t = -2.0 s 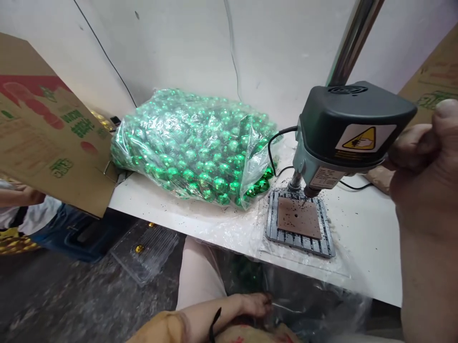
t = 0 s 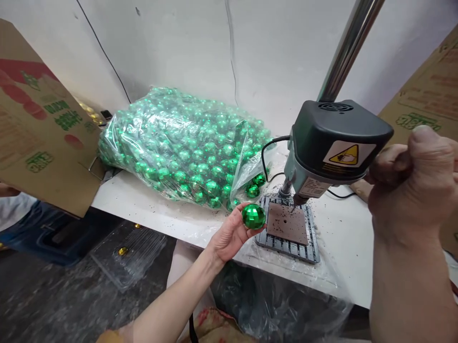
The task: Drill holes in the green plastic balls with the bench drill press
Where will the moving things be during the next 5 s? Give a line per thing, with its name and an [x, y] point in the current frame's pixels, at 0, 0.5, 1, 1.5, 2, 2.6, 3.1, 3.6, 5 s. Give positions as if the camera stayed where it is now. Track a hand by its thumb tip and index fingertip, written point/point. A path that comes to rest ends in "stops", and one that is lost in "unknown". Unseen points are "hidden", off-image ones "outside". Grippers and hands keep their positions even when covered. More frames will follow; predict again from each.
shiny green plastic ball: [253, 216] [263, 223] [270, 217] [280, 214] [283, 211] [288, 215] stops
drill press lever with red knob: [374, 171] [374, 170] [375, 169] [378, 168] [376, 169] [383, 167] [379, 170] [368, 188] [363, 190]
left hand: [248, 211]/[248, 205] [268, 234]/[257, 211] [269, 218]/[266, 206] [280, 209]/[274, 203] [285, 212]/[278, 202] [296, 224]/[288, 208] [298, 224]/[289, 209] [300, 223]/[290, 209] [297, 224]/[288, 209]

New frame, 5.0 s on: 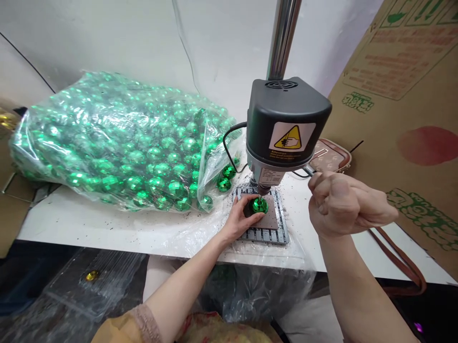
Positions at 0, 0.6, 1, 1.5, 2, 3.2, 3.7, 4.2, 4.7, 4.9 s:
shiny green plastic ball: [259, 206] [260, 206] [260, 208] [257, 214] [232, 274] hidden hidden hidden hidden hidden
shiny green plastic ball: [224, 184] [224, 184] [224, 184] [224, 184] [224, 184] [225, 180] [247, 200] [257, 202] [259, 205] [259, 205]
drill press lever with red knob: [313, 175] [313, 176] [311, 180] [321, 162] [318, 165] [319, 163] [323, 161] [321, 162] [320, 162] [319, 166]
left hand: [267, 213]/[259, 199] [267, 213]/[259, 199] [267, 213]/[259, 200] [265, 222]/[253, 208] [225, 291]/[240, 281] [230, 188]/[231, 178] [248, 200]/[243, 189] [260, 209]/[252, 193] [267, 214]/[256, 199] [266, 213]/[256, 199]
right hand: [330, 180]/[330, 213] [324, 188]/[328, 216] [315, 194]/[329, 220] [341, 120]/[347, 179] [345, 120]/[343, 177] [339, 118]/[337, 175] [343, 117]/[334, 175] [345, 117]/[337, 174] [342, 117]/[338, 176] [344, 129]/[335, 183]

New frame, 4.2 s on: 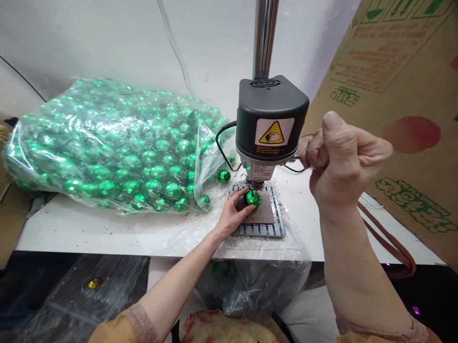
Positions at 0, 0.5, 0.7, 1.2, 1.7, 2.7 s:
drill press lever with red knob: [304, 155] [305, 156] [305, 160] [302, 166] stops
right hand: [321, 112]/[320, 166] [317, 113]/[321, 168] [321, 124]/[319, 175] [322, 154]/[323, 195] [313, 171]/[319, 202] [309, 170]/[316, 203]

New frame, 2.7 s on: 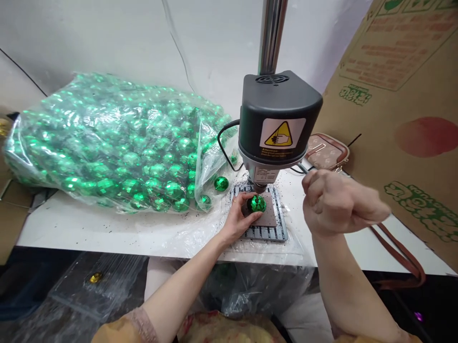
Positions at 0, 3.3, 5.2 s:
drill press lever with red knob: [308, 171] [335, 118] [335, 118]
clear plastic collection bag: [255, 289] [231, 301] [247, 306]
left hand: [264, 212]/[254, 198] outside [222, 190]/[228, 183]
right hand: [319, 176]/[324, 210] [258, 335]/[245, 290] [320, 126]/[312, 128]

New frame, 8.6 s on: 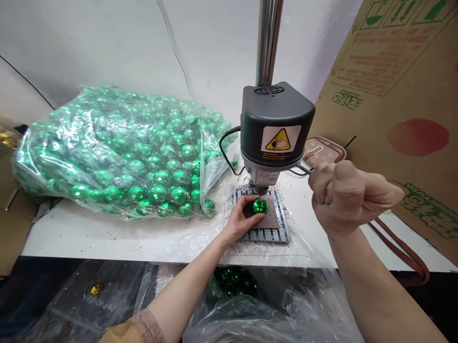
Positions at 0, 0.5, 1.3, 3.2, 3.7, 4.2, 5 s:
shiny green plastic ball: hidden hidden hidden hidden [227, 193] [236, 198] [256, 203]
drill press lever with red knob: [309, 170] [308, 172] [304, 180] [314, 154] stops
right hand: [333, 161]/[328, 204] [323, 176]/[333, 209] [309, 191]/[327, 220] [331, 106]/[336, 161] [334, 104]/[340, 161] [336, 102]/[339, 160] [334, 103]/[346, 160]

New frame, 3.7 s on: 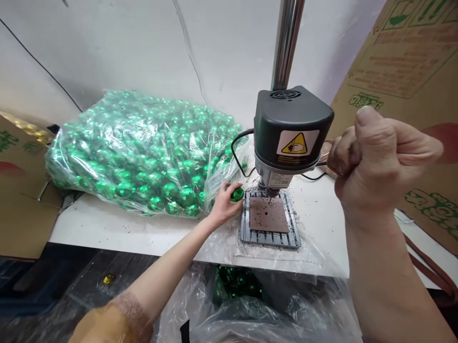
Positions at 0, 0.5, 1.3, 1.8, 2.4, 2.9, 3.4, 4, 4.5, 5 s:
shiny green plastic ball: [237, 193] [246, 199] [265, 205] [269, 207] [270, 209] [269, 208] [269, 208] [269, 208] [251, 302] hidden
drill press lever with red knob: [332, 160] [332, 160] [332, 161] [332, 164] [324, 176] [323, 176] [323, 178] [331, 164] [331, 155] [331, 156]
left hand: [244, 200]/[242, 186] [242, 191]/[242, 187] [272, 215]/[262, 199] [277, 215]/[266, 202] [276, 216]/[266, 202] [276, 215]/[266, 202] [276, 215]/[266, 202] [277, 213]/[265, 201] [259, 276]/[253, 256] [245, 186]/[245, 178]
right hand: [355, 108]/[360, 165] [359, 106]/[359, 164] [355, 107]/[366, 164] [358, 111]/[361, 170] [348, 166]/[362, 207] [341, 177]/[358, 207] [336, 188]/[353, 216] [357, 128]/[349, 178] [354, 99]/[354, 153] [351, 98]/[355, 152]

